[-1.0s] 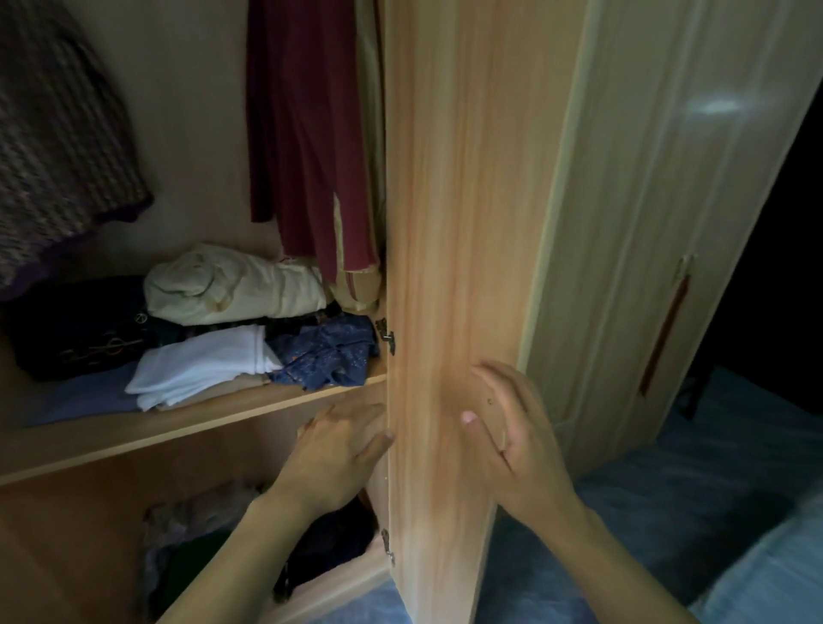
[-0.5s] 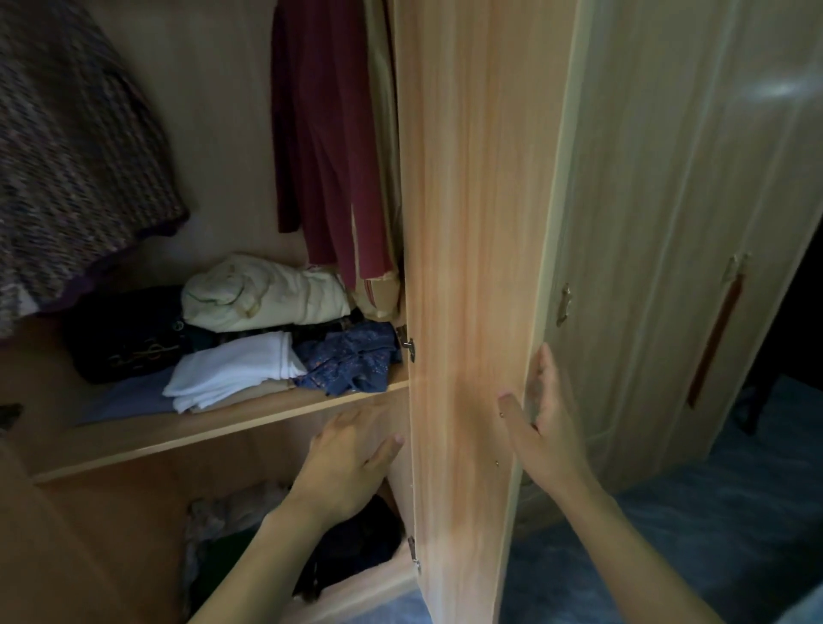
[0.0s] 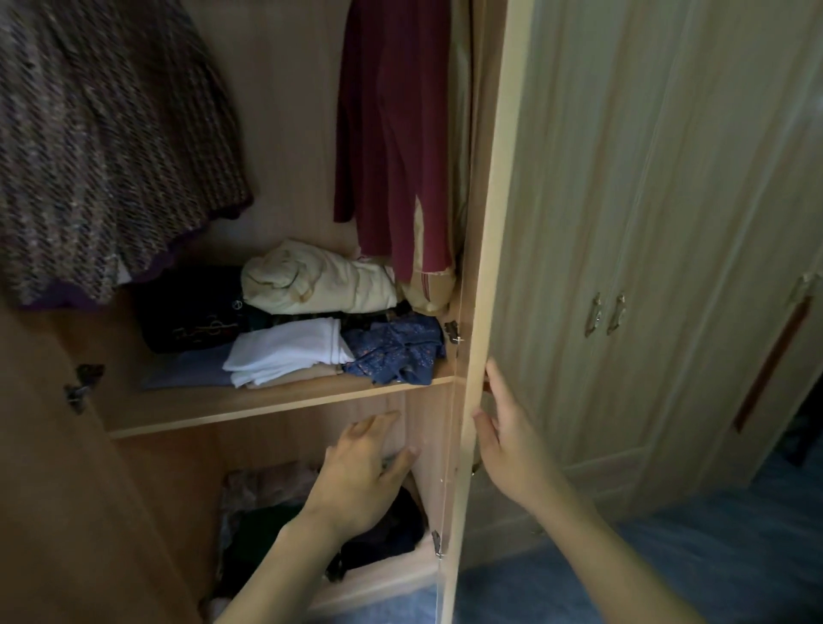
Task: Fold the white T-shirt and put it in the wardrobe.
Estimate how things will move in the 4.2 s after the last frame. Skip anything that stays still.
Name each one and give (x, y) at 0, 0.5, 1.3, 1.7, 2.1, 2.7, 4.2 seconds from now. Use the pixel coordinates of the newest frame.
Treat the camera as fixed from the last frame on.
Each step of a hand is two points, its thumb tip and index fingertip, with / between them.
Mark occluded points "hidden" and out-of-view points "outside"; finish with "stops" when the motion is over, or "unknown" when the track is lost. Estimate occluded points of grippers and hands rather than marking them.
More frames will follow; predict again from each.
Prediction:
light wood wardrobe door: (484, 270) (399, 252) (386, 241) (372, 232) (372, 224) (375, 211) (383, 196)
left hand: (413, 446)/(401, 412) (372, 442)/(361, 400) (323, 376)/(312, 368) (309, 355)/(306, 356) (297, 342)/(290, 328) (302, 338)/(295, 318) outside
right hand: (471, 407)/(487, 349) (357, 398)/(379, 335) (320, 349)/(347, 285) (308, 343)/(332, 282) (301, 337)/(322, 276) (311, 325)/(320, 270) (48, 482)/(72, 409)

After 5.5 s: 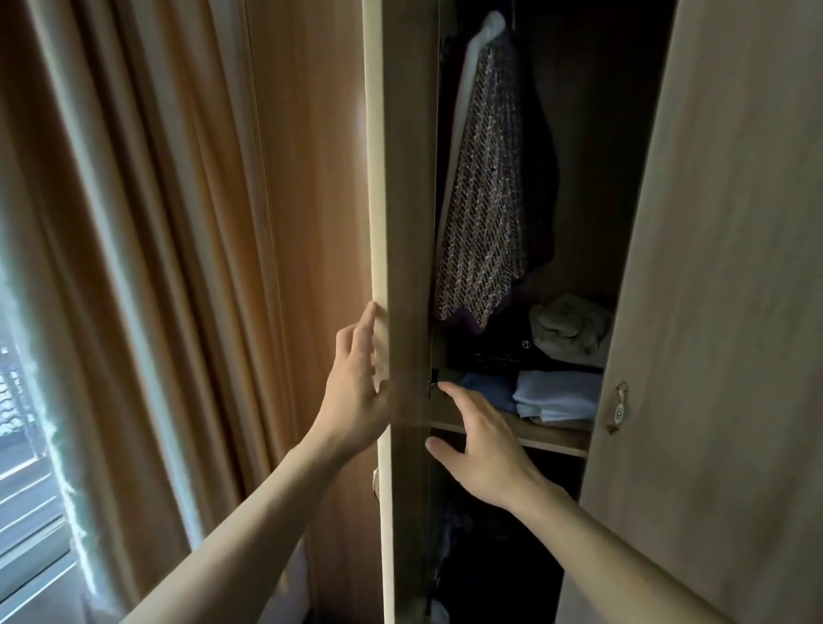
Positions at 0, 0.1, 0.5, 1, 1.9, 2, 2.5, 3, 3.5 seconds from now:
light wood wardrobe door: (404, 283) (415, 283) (470, 273) (526, 266) (516, 257) (514, 258) (509, 248) stops
left hand: (400, 376)/(373, 304) (408, 379)/(394, 305) (454, 375)/(485, 309) (566, 387)/(586, 325) (591, 364)/(600, 314) (589, 369)/(600, 314) (577, 358)/(598, 307) (579, 352)/(598, 302) (575, 357)/(594, 304)
right hand: (425, 435)/(439, 376) (429, 437)/(445, 379) (477, 440)/(483, 379) (567, 425)/(581, 368) (611, 353)/(617, 334) (615, 353)/(621, 332) (631, 348)/(651, 301) stops

